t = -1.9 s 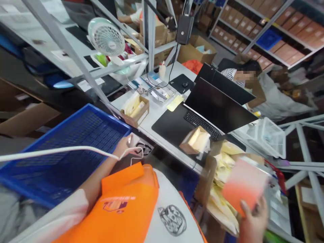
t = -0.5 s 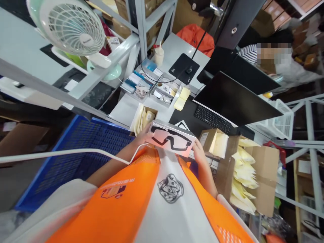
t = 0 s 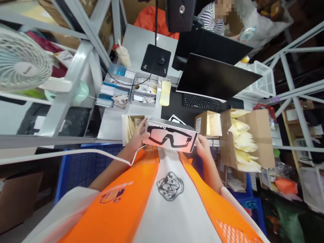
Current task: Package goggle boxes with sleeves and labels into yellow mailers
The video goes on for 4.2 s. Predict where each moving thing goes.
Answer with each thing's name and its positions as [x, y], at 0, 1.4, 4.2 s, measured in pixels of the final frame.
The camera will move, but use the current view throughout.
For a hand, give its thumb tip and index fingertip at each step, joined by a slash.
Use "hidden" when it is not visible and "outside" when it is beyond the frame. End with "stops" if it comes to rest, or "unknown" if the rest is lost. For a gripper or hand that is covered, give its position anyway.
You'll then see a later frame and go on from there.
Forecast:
goggle box sleeve with glasses print: [177, 120] [182, 115] [186, 117]
left hand: [150, 133]/[148, 117] [157, 137]/[151, 129] unknown
right hand: [194, 137]/[193, 143] [182, 126]/[182, 117] [189, 146]/[193, 132]

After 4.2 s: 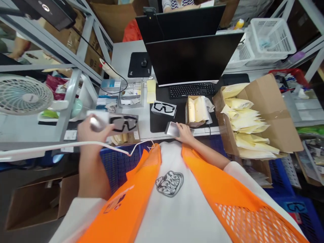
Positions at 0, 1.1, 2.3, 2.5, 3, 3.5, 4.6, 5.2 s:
goggle box sleeve with glasses print: [164, 108] [159, 105] [158, 129] [159, 129] [154, 130] [152, 125] [132, 128] [112, 118]
silver inner box tray: [176, 130] [168, 126] stops
silver inner box tray: hidden hidden hidden hidden [186, 128] hidden [163, 116] [157, 108]
black goggle case: hidden hidden hidden hidden [185, 127] hidden hidden [157, 112]
right hand: [174, 136]/[175, 122] [164, 114]/[166, 99] [179, 125]/[184, 131] [182, 124]/[187, 129] [187, 124]/[193, 129] [174, 134]/[173, 106] [157, 128]/[155, 112] [155, 117]/[157, 101]

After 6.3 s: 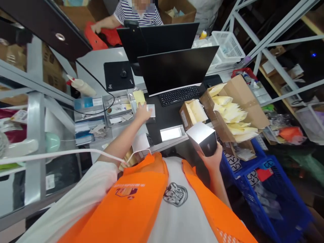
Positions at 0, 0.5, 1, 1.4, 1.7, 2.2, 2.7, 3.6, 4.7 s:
silver inner box tray: [201, 137] [177, 140] [156, 144] [157, 145] [157, 144] [154, 137] [144, 138] [142, 152] [173, 156]
black goggle case: [208, 144] [181, 141] [159, 142] [161, 143] [166, 143] [172, 135] [192, 106] [168, 115] [168, 115]
left hand: [152, 108]/[144, 102] [170, 140]/[165, 123] [149, 148]/[144, 133] [155, 148]/[149, 132] [157, 146]/[152, 131] [145, 139]/[142, 129] [127, 146]/[122, 134] [139, 154]/[134, 138] [169, 159]/[157, 148]
right hand: [198, 151]/[214, 141] [182, 152]/[184, 133] [153, 161]/[144, 142] [149, 157]/[154, 145] [161, 151]/[167, 147] [169, 152]/[168, 136] [185, 124]/[194, 96] [153, 156]/[146, 158] [177, 158]/[173, 157]

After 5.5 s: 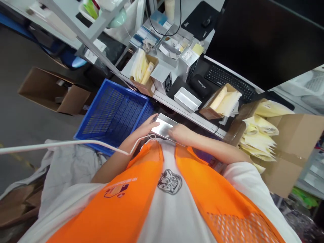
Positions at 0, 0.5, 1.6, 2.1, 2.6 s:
silver inner box tray: [166, 128] hidden [153, 100] [157, 91] [154, 90]
black goggle case: [201, 86] [201, 86] [204, 70] [185, 95] [183, 95]
small pink packet: hidden [194, 92] [185, 96] hidden hidden
right hand: [171, 134]/[172, 135] [199, 88]/[196, 87] [199, 80]/[211, 65] [186, 102]/[188, 89] [187, 98]/[188, 94]

